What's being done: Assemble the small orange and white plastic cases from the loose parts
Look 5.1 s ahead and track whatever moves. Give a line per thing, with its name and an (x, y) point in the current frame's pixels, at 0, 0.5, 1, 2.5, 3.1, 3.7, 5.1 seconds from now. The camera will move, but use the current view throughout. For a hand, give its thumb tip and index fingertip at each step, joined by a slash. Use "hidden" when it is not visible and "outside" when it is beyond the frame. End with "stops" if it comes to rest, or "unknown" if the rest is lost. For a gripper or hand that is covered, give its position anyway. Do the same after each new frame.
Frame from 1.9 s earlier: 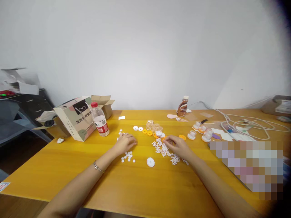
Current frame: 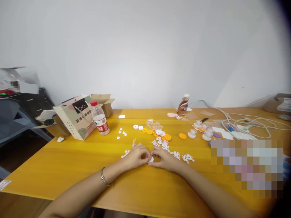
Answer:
white plastic disc: (151, 160) (151, 158) (151, 150) (149, 146) (148, 147) (145, 151) (147, 146)
left hand: (151, 159)/(150, 159) (150, 159)/(149, 159) (136, 148)/(136, 148) (144, 151)/(148, 149) (137, 155)/(139, 157) (145, 147)/(145, 148) (146, 137)/(146, 134)
right hand: (151, 164)/(152, 160) (150, 162)/(151, 159) (150, 153)/(150, 146) (147, 150)/(146, 142) (147, 150)/(146, 143) (145, 155)/(142, 148) (147, 149)/(147, 142)

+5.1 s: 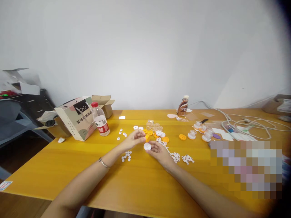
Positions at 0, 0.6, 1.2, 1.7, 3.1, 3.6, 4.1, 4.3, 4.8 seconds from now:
orange plastic disc: (148, 137) (146, 143) (147, 149) (147, 148) (146, 149) (146, 149) (146, 157) stops
left hand: (146, 138)/(146, 136) (144, 146)/(148, 139) (144, 151)/(150, 145) (144, 152)/(149, 144) (145, 151)/(149, 146) (145, 153)/(151, 146) (146, 164)/(150, 155) (148, 154)/(151, 146) (153, 145)/(155, 146)
right hand: (147, 150)/(147, 143) (147, 149)/(147, 143) (147, 152)/(150, 147) (148, 152)/(149, 146) (147, 152)/(145, 146) (147, 153)/(147, 147) (164, 136)/(167, 138) (167, 145)/(170, 145) (163, 149)/(166, 149)

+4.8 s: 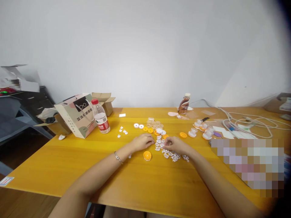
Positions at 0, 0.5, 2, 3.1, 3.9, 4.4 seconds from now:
stack of white patterned pieces: hidden (158, 139) (153, 145) (160, 133) (151, 142) (151, 142)
left hand: (154, 143)/(155, 144) (148, 142)/(150, 137) (151, 147)/(154, 144) (159, 154)/(158, 151) (150, 141)/(151, 137) (148, 143)/(152, 140)
right hand: (163, 147)/(166, 147) (156, 141)/(156, 144) (153, 144)/(152, 146) (161, 134)/(160, 132) (152, 144)/(150, 139) (152, 145)/(151, 139)

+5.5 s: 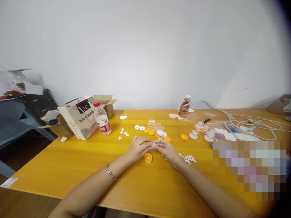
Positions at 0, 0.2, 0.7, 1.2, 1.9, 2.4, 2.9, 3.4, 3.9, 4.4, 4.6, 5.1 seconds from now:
orange plastic disc: (148, 157) (148, 157) (148, 157) (149, 158) (150, 157) (153, 150) (156, 144) (156, 145) (155, 144) (155, 145) (153, 147) (155, 144)
stack of white patterned pieces: (154, 145) (153, 144) (153, 142) (148, 153) (150, 155) (153, 147) hidden hidden hidden hidden hidden hidden
clear plastic cap: hidden hidden hidden hidden hidden (155, 126) (152, 140) (152, 142) (152, 140) (151, 142) (150, 146) (150, 141)
left hand: (151, 147)/(154, 143) (151, 147)/(153, 142) (152, 144)/(153, 141) (148, 158)/(149, 154) (151, 146)/(152, 145) (159, 129)/(158, 126) (151, 140)/(151, 136) (152, 141)/(151, 140) (151, 142)/(154, 135) (152, 142)/(152, 142) (151, 140)/(149, 144) (152, 142)/(152, 140)
right hand: (153, 146)/(153, 143) (154, 146)/(153, 143) (154, 143)/(155, 141) (149, 163)/(151, 157) (152, 161)/(150, 155) (151, 153)/(153, 148) (153, 146)/(152, 142) (153, 146)/(151, 147) (153, 145)/(150, 143) (153, 147)/(151, 144) (151, 149)/(148, 147) (152, 146)/(149, 143)

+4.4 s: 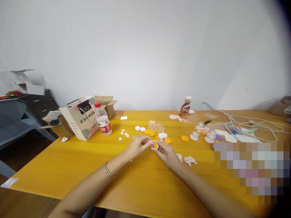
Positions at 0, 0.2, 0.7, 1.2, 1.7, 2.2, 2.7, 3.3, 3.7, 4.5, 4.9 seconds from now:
left hand: (153, 143)/(152, 143) (152, 141)/(150, 145) (153, 143)/(153, 141) (152, 141)/(155, 135) (153, 142)/(154, 139) (152, 142)/(154, 140) (152, 141)/(154, 136) (151, 141)/(153, 139) (151, 142)/(153, 137) (150, 147)/(153, 142) (150, 145)/(151, 141)
right hand: (154, 148)/(152, 145) (151, 150)/(148, 148) (153, 147)/(149, 144) (153, 146)/(149, 143) (153, 146)/(150, 143) (154, 146)/(154, 152) (155, 146)/(154, 151) (155, 147)/(154, 152) (152, 148)/(149, 147) stops

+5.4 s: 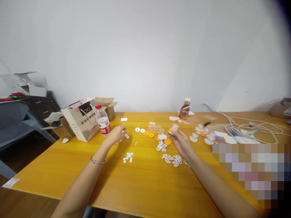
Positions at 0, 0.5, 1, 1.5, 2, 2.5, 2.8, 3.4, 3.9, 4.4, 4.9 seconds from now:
orange plastic disc: (172, 132) hidden hidden hidden hidden (197, 140) stops
clear plastic cap: (174, 128) hidden hidden hidden hidden (198, 137) stops
white plastic disc: (138, 130) (138, 130) (138, 130) (137, 128) (146, 152) (147, 152) (147, 152) (148, 153) (148, 154) (147, 152) (150, 146)
left hand: (127, 131)/(128, 131) (122, 137)/(124, 139) (147, 145)/(147, 144) (139, 130)/(138, 125) (148, 156)/(149, 146) (135, 144)/(134, 147) (136, 143)/(134, 147) (147, 153)/(148, 153) (148, 152)/(147, 153) (147, 151)/(147, 152) (136, 151)/(137, 148)

